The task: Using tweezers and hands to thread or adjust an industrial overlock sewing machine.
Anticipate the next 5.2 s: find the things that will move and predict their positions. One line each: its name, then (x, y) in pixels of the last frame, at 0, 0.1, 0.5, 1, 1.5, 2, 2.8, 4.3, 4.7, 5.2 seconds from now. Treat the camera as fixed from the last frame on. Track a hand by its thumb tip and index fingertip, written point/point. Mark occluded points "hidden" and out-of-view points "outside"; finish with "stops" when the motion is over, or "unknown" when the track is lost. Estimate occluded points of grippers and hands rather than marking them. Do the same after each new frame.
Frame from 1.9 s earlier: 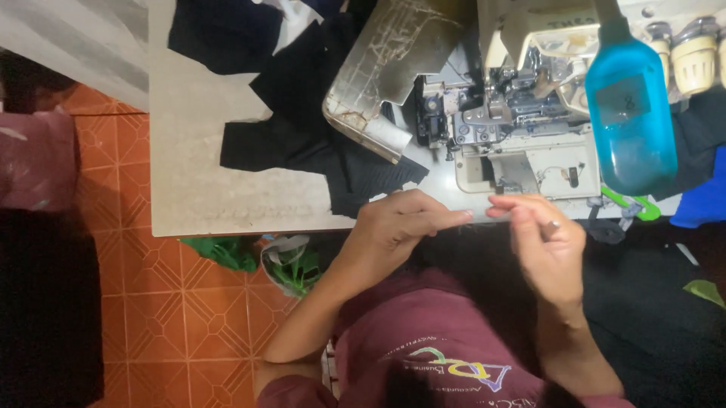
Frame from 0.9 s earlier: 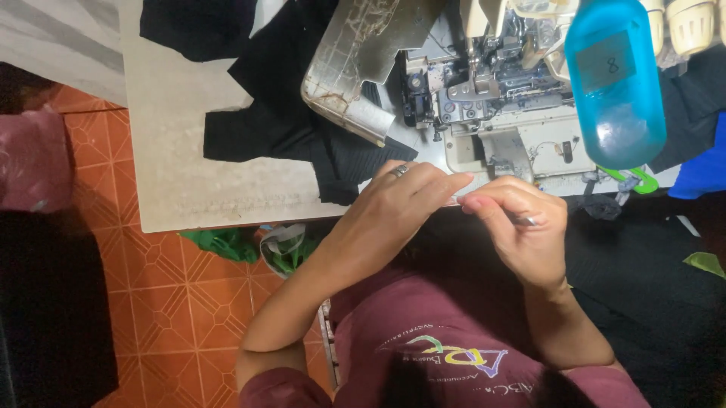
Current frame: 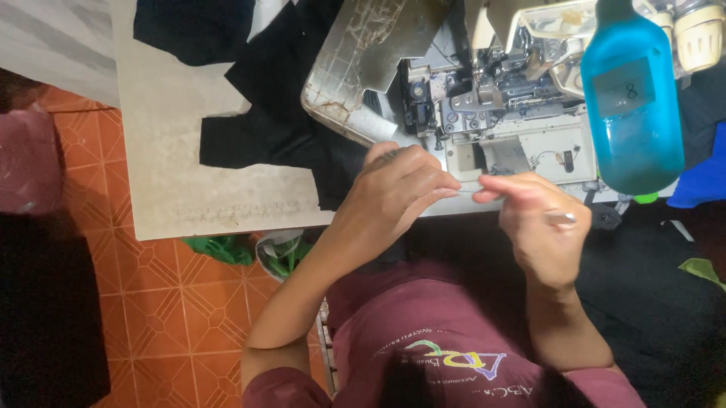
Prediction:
metal tweezers: (558, 218) (554, 221) (562, 208) (581, 216) (566, 214) (559, 194) (510, 123) hidden (497, 116) (496, 121)
blue gooseneck lamp: (633, 104) (633, 104) (633, 104) (633, 104) (633, 104) (633, 104) (633, 104) (524, 27) (500, 101) (500, 101)
thin dark thread: (468, 190) (466, 188) (457, 183) (456, 181) (453, 179) (462, 160) (458, 65) hidden hidden hidden
left hand: (449, 192)/(453, 187) (445, 186)/(448, 182) (438, 175)/(439, 173) (437, 174)/(436, 171) (439, 174)/(438, 173) (422, 149)/(443, 121) (415, 103)/(445, 88) (480, 61)/(477, 57) (436, 38)/(403, 10) (421, 107)/(444, 77)
right hand: (515, 193)/(489, 182) (603, 197)/(517, 177) (556, 223)/(571, 219) (554, 209)/(603, 208) (531, 205)/(583, 207) (527, 182)/(565, 189) (490, 98)/(507, 120) (482, 99)/(487, 108) (485, 104)/(485, 109) (483, 107)/(498, 118)

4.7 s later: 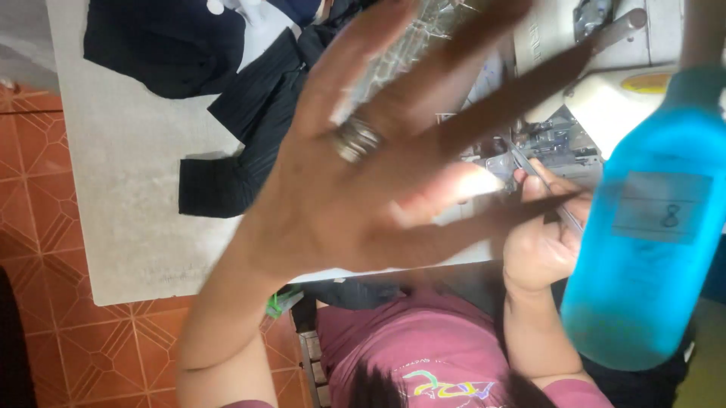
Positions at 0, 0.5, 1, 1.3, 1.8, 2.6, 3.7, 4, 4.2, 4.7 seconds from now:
left hand: (520, 130)/(531, 130) (464, 176)/(488, 143) (474, 166)/(478, 150) stops
right hand: (534, 176)/(535, 181) (534, 181)/(556, 197) (536, 185)/(554, 193) (538, 182)/(536, 185) (544, 181)/(557, 189) (541, 182)/(560, 198) (542, 174)/(560, 193) (543, 174)/(562, 194) (543, 176)/(561, 196) (548, 184)/(565, 199)

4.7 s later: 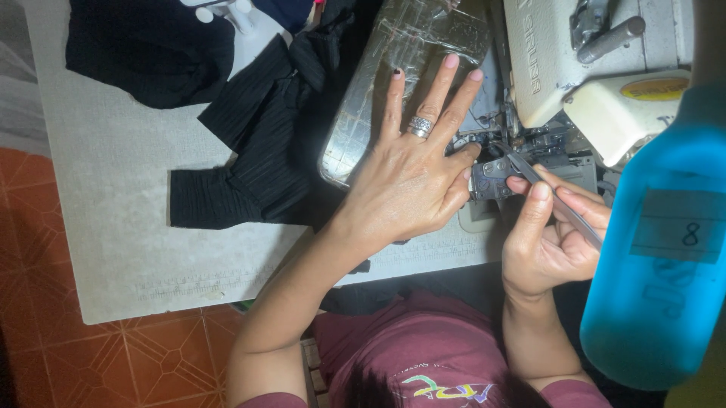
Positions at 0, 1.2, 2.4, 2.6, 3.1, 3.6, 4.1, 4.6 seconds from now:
metal tweezers: (554, 198) (533, 207) (521, 180) (528, 183) (532, 185) (530, 178) (534, 179) (533, 186)
left hand: (470, 172)/(476, 147) (478, 171)/(496, 155) (467, 146)/(463, 148) stops
right hand: (545, 184)/(563, 198) (554, 206)/(665, 217) (530, 188)/(526, 174) (531, 189)/(531, 178) (524, 185)/(541, 189) (526, 182)/(537, 184) (530, 184)/(532, 175) (530, 185)/(539, 183)

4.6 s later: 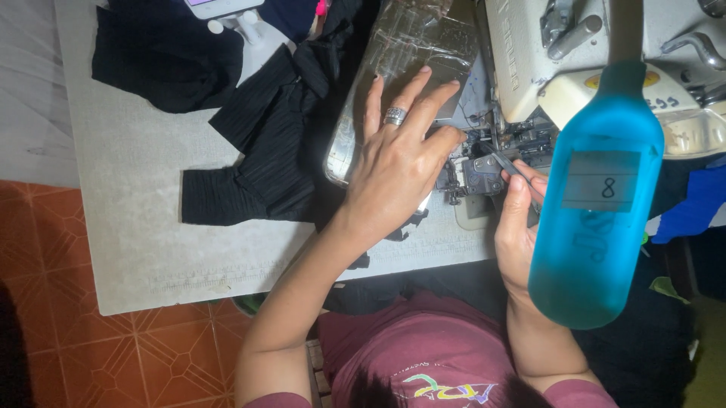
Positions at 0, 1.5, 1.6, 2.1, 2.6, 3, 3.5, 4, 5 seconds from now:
metal tweezers: (520, 179) (515, 225) (539, 247) (538, 356) (575, 297) (596, 263) (615, 233) (630, 232) (665, 311)
green thread snips: (641, 234) (641, 234) (641, 234) (641, 234) (641, 234) (651, 227) (612, 219) (618, 231) (658, 290)
grey braided fabric cord: hidden (613, 198) (613, 198) (613, 198) (613, 198) (613, 198) (613, 198) (613, 198) (616, 260)
left hand: (456, 142)/(454, 142) outside outside (508, 288)/(522, 283) (577, 355)/(628, 354) (536, 278)/(512, 277) (512, 244)/(498, 244) (507, 239)/(498, 238) (510, 237)/(500, 236)
right hand: (516, 179)/(525, 176) (487, 239)/(467, 251) (516, 269)/(491, 276) (578, 396)/(546, 390) (535, 302)/(528, 319) (656, 244)/(650, 236) (603, 233)/(613, 215) (594, 237)/(610, 213) (633, 307)/(651, 255)

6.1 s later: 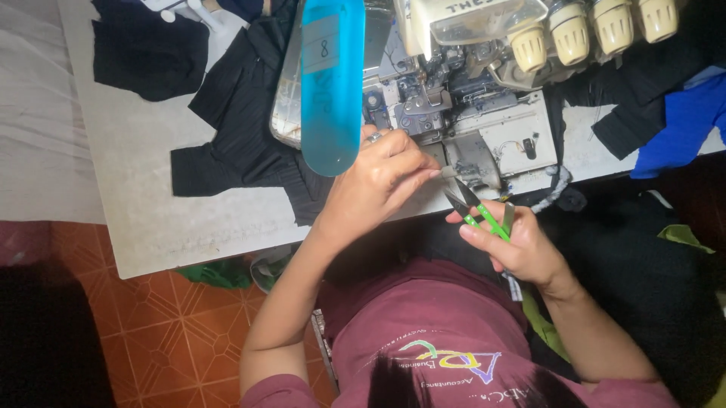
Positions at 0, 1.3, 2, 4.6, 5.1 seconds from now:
metal tweezers: (507, 222) (700, 165) (541, 120) (616, 146) (561, 124)
green thread snips: (479, 213) (620, 127) stops
left hand: (436, 174)/(429, 173) (363, 97)/(377, 100) (390, 104)/(373, 128) (393, 103)/(409, 107) (391, 107)/(364, 129)
right hand: (462, 232)/(463, 220) outside/(710, 166) (516, 118)/(518, 109) (669, 150)/(616, 141) (528, 122)/(528, 118)

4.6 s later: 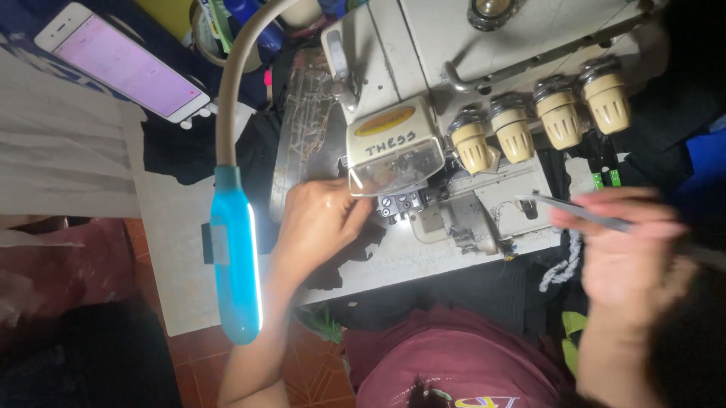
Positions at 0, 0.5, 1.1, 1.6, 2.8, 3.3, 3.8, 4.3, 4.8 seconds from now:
metal tweezers: (601, 220) (526, 208) (522, 203) (505, 206) (508, 235) (581, 296) (500, 215) (508, 238) (576, 270)
left hand: (360, 194)/(377, 194) (366, 190)/(343, 212) (355, 198)/(389, 176) (366, 172)/(364, 182) (353, 203)/(350, 207) (458, 198)/(445, 193) (489, 301)/(485, 295) (445, 280)/(451, 268) (483, 267)/(468, 270)
right hand: (656, 230)/(604, 212) (492, 204)/(491, 202) (487, 202)/(488, 196) (469, 199)/(471, 194) (498, 204)/(481, 216) (537, 254)/(523, 262) (514, 203)/(507, 190) (490, 230)/(486, 228) (512, 244)/(512, 244)

